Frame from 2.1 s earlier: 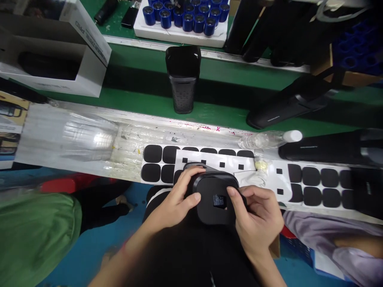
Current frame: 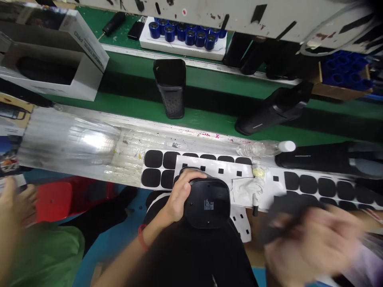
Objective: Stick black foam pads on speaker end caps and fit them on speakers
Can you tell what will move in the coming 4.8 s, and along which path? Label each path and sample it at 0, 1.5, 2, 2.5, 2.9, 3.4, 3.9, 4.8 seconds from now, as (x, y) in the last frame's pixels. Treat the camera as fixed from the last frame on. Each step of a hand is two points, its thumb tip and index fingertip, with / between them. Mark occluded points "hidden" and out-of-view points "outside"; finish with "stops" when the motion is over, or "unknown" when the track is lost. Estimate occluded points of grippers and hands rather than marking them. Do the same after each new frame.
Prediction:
black speaker with handle: (204, 199) (196, 194) (197, 193) (200, 194) (200, 194) (201, 194) (202, 195) (205, 193)
black foam pad with square hole: (287, 217) (209, 204) (207, 202) (208, 202) (208, 202) (207, 202) (204, 201) (207, 199)
black speaker with handle: (171, 88) (171, 88) (171, 88) (171, 88) (171, 88) (171, 88) (171, 88) (147, 82)
left hand: (187, 183)/(206, 179) (191, 211)/(198, 172) (193, 208)/(200, 173) (194, 211)/(200, 173) (195, 223)/(200, 173) (200, 215)/(201, 173) (196, 197)/(196, 175) (161, 69)/(138, 58)
right hand: (281, 199)/(287, 208) (220, 196)/(230, 198) (220, 194)/(229, 197) (220, 194)/(229, 195) (220, 193)/(227, 195) (218, 204)/(224, 195) (230, 195)/(245, 163) (219, 174)/(204, 171)

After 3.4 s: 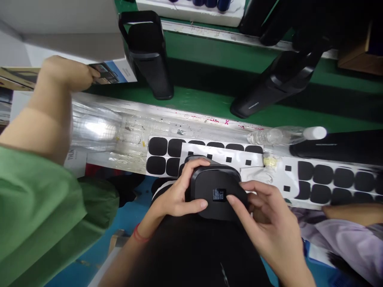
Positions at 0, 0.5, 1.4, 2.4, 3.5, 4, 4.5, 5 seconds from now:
black speaker with handle: (211, 186) (212, 187) (215, 185) (212, 185) (209, 190) (213, 191) stops
black foam pad with square hole: (218, 195) (214, 194) (217, 192) (214, 191) (210, 197) (216, 199) (222, 200) (220, 200)
black speaker with handle: (150, 58) (150, 58) (145, 54) (163, 108) stops
left hand: (209, 209)/(210, 164) (205, 189)/(205, 165) (161, 34)/(132, 20) (179, 123)/(164, 106) (202, 214)/(201, 162) (202, 175)/(209, 167) (211, 174)/(222, 170) (198, 156)/(203, 159)
right hand: (230, 197)/(237, 187) (245, 189)/(264, 152) (231, 165)/(214, 161) (235, 177)/(222, 161) (224, 210)/(230, 168) (226, 186)/(227, 172) (241, 174)/(224, 170) (233, 178)/(220, 168)

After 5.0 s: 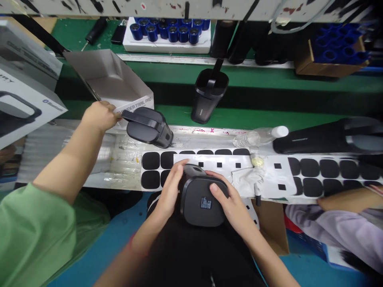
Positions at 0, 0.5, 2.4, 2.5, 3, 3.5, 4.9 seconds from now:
black speaker with handle: (202, 196) (211, 189) (218, 194) (215, 195) (219, 194) (217, 193) (217, 191)
left hand: (183, 165)/(189, 167) (196, 167)/(196, 159) (209, 161)/(214, 163) (213, 163)/(213, 161) (226, 166)/(211, 148) (225, 168)/(208, 153) (226, 170)/(210, 155)
right hand: (211, 181)/(205, 173) (232, 233)/(226, 197) (238, 192)/(218, 185) (234, 198)/(228, 171) (229, 194)/(221, 169) (220, 218)/(240, 180) (225, 212)/(241, 182)

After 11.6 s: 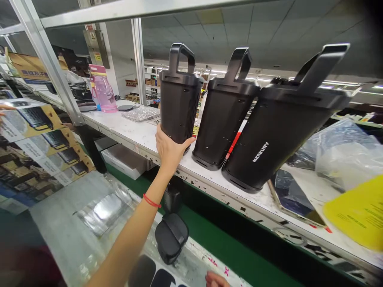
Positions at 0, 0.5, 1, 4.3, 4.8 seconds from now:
black speaker with handle: (173, 197) (169, 193) (181, 200) hidden outside
left hand: (193, 138)/(160, 122) (156, 173)/(137, 158) (141, 241)/(135, 232) unknown

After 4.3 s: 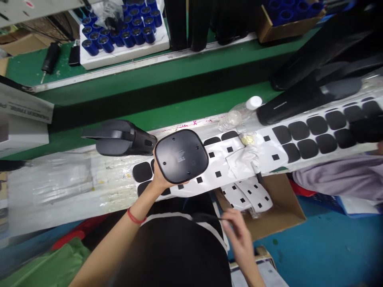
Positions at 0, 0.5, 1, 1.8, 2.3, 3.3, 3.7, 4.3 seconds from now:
black speaker with handle: hidden (171, 151) (175, 166) (185, 200) (179, 200) stops
black foam pad with square hole: (206, 218) (213, 169) (235, 206) (200, 211) (200, 206) (194, 205) stops
right hand: (224, 220)/(223, 216) (220, 177)/(220, 177) (243, 185)/(247, 185) (198, 191)/(214, 189) (200, 192)/(215, 189) (197, 189)/(211, 188) stops

